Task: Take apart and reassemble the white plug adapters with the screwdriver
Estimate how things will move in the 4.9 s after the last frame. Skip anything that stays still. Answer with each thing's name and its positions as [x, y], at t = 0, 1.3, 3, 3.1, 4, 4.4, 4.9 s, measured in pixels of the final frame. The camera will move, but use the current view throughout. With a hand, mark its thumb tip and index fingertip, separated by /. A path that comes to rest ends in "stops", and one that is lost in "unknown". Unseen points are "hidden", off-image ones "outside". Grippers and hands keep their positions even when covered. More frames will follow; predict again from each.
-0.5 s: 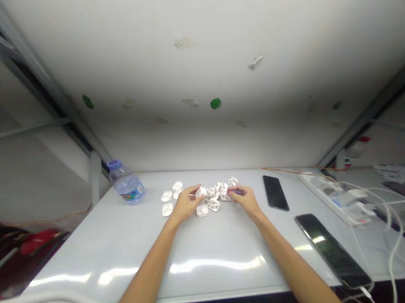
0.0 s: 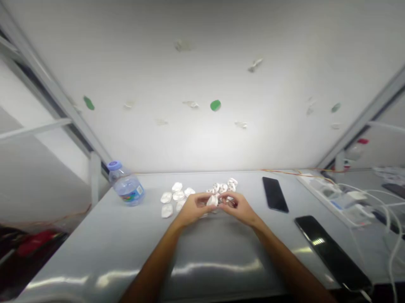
small purple screwdriver: [230, 200] [233, 202] [223, 209] hidden hidden hidden hidden
white plug adapter: [213, 201] [198, 201] [199, 199] [200, 199] [202, 199] [208, 203] [209, 204]
left hand: [217, 207]/[218, 197] [202, 196]/[204, 196] [202, 195]/[201, 193] [202, 194]/[201, 192] [204, 194]/[203, 194] [207, 200]/[207, 194] [213, 205]/[212, 202]
right hand: [220, 206]/[217, 200] [226, 207]/[222, 194] [220, 215]/[212, 204] [221, 220]/[209, 203] [215, 218]/[209, 208] [215, 210]/[214, 208] [214, 209]/[217, 207]

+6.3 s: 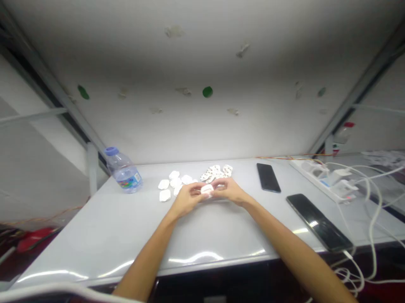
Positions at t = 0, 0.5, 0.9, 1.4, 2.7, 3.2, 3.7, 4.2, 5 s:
white plug adapter: [207, 190] [208, 191] [205, 196] [208, 200] [208, 200] [208, 200] [208, 200] [206, 199] [194, 204]
white plug adapter: hidden hidden [195, 196] [197, 194] [202, 186] [207, 187] [206, 185] [210, 186] [202, 194]
left hand: [210, 195]/[209, 188] [212, 197]/[209, 190] [197, 200]/[198, 194] [194, 192]/[196, 190] [204, 184]/[201, 180] [208, 185]/[204, 184] [208, 184]/[204, 180] [211, 203]/[208, 197] [195, 190]/[196, 185]
right hand: [210, 194]/[210, 189] [209, 198]/[213, 193] [214, 204]/[209, 204] [215, 184]/[208, 183] [210, 191]/[210, 181] [208, 191]/[205, 184] [207, 191]/[205, 181] [214, 190]/[210, 185] [212, 181]/[211, 178]

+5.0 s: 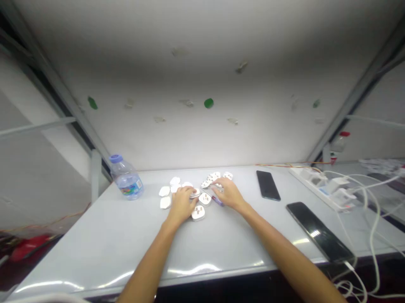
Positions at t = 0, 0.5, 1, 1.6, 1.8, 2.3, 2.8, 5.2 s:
left hand: [196, 197]/[197, 192] [198, 188]/[196, 182] [198, 187]/[194, 185] [200, 189]/[200, 184] [200, 191]/[200, 185] [203, 192]/[199, 185] [191, 194]/[193, 188] [191, 188]/[189, 184]
right hand: [213, 188]/[212, 185] [208, 190]/[205, 187] [204, 193]/[203, 189] [201, 195]/[201, 186] [201, 194]/[201, 187] [202, 192]/[202, 187] [214, 193]/[208, 193] [206, 192]/[208, 180]

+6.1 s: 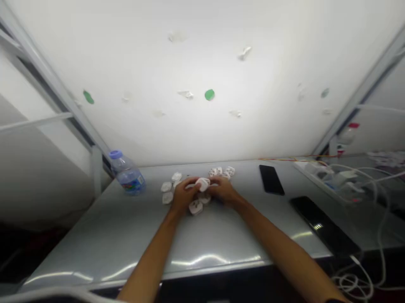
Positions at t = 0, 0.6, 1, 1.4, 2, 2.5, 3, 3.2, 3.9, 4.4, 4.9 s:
white plug adapter: [202, 183] [202, 182] [201, 182] [201, 182] [203, 183] [207, 180] [212, 179] stops
white plug adapter: hidden hidden hidden hidden hidden hidden hidden hidden [192, 192] [188, 189] [203, 186]
left hand: [203, 184]/[201, 180] [201, 181]/[196, 184] [203, 182]/[199, 177] [200, 180]/[195, 181] [205, 184]/[202, 181] [201, 184]/[200, 179] [184, 191]/[181, 185] [194, 189]/[195, 183] [192, 191]/[194, 181] [189, 193]/[190, 186] [202, 186]/[200, 183]

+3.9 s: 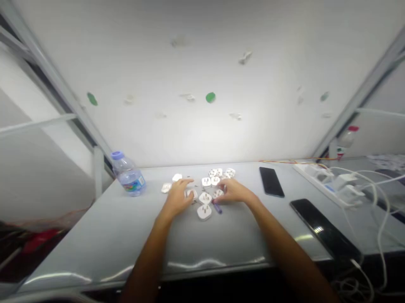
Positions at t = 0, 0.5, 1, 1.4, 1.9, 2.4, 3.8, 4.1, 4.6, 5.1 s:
white plug adapter: [192, 194] [188, 190] [204, 187] [205, 188] [206, 187] [205, 186] [212, 191] stops
white plug adapter: [168, 199] [168, 199] hidden hidden hidden hidden [196, 187] [197, 188] [200, 183] [204, 184]
left hand: [192, 193]/[195, 182] [189, 194]/[190, 187] [202, 187]/[201, 184] [202, 185]/[201, 182] [203, 184]/[206, 181] [206, 185]/[205, 183] [198, 192]/[199, 189] [197, 186]/[198, 191] [199, 185]/[199, 180] [204, 188]/[201, 181]
right hand: [216, 202]/[217, 191] [220, 201]/[215, 192] [212, 195]/[209, 184] [210, 194]/[206, 184] [208, 194]/[204, 183] [204, 194]/[204, 185] [224, 180]/[223, 180] [226, 179]/[227, 179] [215, 180]/[217, 179] [207, 188]/[205, 185]

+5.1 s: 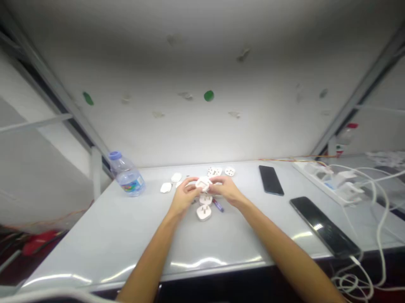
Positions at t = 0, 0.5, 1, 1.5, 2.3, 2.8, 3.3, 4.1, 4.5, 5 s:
white plug adapter: [203, 183] [203, 185] [205, 185] [205, 185] [222, 182] [215, 183] [216, 183] hidden hidden hidden
white adapter cover: [166, 188] [166, 188] [166, 188] [166, 188] [165, 185] [175, 185] hidden hidden hidden hidden
white adapter cover: [181, 185] [181, 185] [181, 185] [181, 185] [181, 185] [181, 185] [194, 187] [197, 181] [201, 181] [203, 182]
white adapter socket half: [230, 171] [230, 171] [230, 171] [230, 171] [230, 171] [230, 171] [229, 171] [209, 178] stops
left hand: [204, 188]/[200, 181] [204, 186]/[203, 179] [205, 188]/[203, 179] [206, 190]/[204, 181] [177, 189]/[172, 183] [178, 183]/[179, 183] [192, 180]/[192, 181] [198, 183]/[196, 180] [202, 186]/[198, 181] [204, 187]/[200, 177]
right hand: [207, 187]/[205, 185] [206, 188]/[203, 184] [206, 188]/[204, 186] [206, 192]/[204, 185] [227, 186]/[222, 183] [218, 184]/[217, 186] [231, 171]/[231, 170] [210, 183]/[211, 178] [206, 187]/[206, 183] [206, 189]/[206, 184]

